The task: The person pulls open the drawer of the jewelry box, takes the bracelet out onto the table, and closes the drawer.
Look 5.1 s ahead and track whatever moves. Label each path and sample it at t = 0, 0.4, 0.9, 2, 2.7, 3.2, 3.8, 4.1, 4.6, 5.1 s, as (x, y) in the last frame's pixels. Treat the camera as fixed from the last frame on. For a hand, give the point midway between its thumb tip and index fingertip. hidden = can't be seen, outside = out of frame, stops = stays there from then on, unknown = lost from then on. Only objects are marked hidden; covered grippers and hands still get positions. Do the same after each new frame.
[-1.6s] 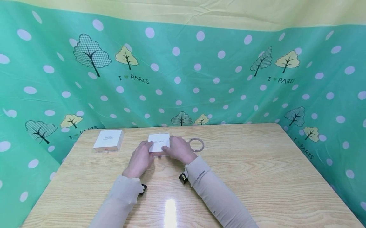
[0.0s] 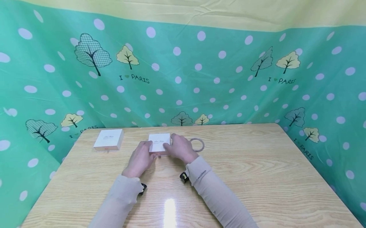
left hand: (149, 149) (144, 149) (132, 149) (109, 145) (101, 139) (101, 136) (103, 132) stops
right hand: (164, 143) (164, 139) (153, 143) (130, 146) (120, 155) (114, 155) (108, 156) stops

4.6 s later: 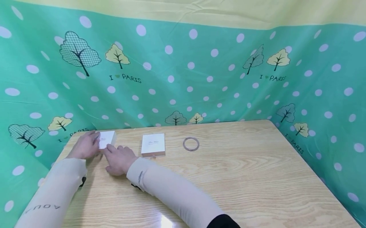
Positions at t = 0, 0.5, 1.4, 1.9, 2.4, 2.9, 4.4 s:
white square jewelry box: (104, 141) (104, 141) (105, 142) (106, 143) (107, 144) (109, 146) (113, 149)
left hand: (94, 135) (95, 136) (95, 138) (97, 140) (98, 141) (100, 142) (104, 146)
right hand: (100, 161) (100, 160) (102, 161) (103, 162) (105, 163) (106, 163) (111, 167)

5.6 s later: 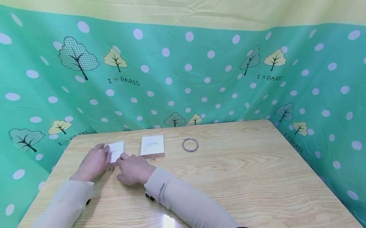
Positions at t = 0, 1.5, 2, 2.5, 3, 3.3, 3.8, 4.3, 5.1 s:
white square jewelry box: (114, 153) (116, 156) (118, 157) (119, 159) (120, 161) (120, 161) (121, 162) (120, 163) (121, 166)
left hand: (105, 150) (108, 154) (109, 156) (110, 158) (111, 159) (111, 160) (112, 161) (111, 160) (111, 165)
right hand: (113, 170) (116, 174) (118, 175) (119, 177) (120, 178) (121, 178) (121, 179) (122, 179) (127, 179)

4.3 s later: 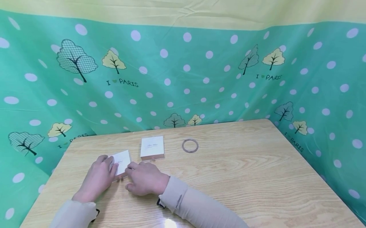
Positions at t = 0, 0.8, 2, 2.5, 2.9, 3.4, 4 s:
white square jewelry box: (120, 165) (121, 168) (124, 170) (125, 171) (125, 172) (127, 173) (130, 174)
left hand: (111, 162) (110, 167) (114, 172) (115, 174) (115, 176) (119, 177) (122, 176)
right hand: (122, 181) (127, 181) (132, 184) (132, 184) (131, 182) (133, 183) (136, 182)

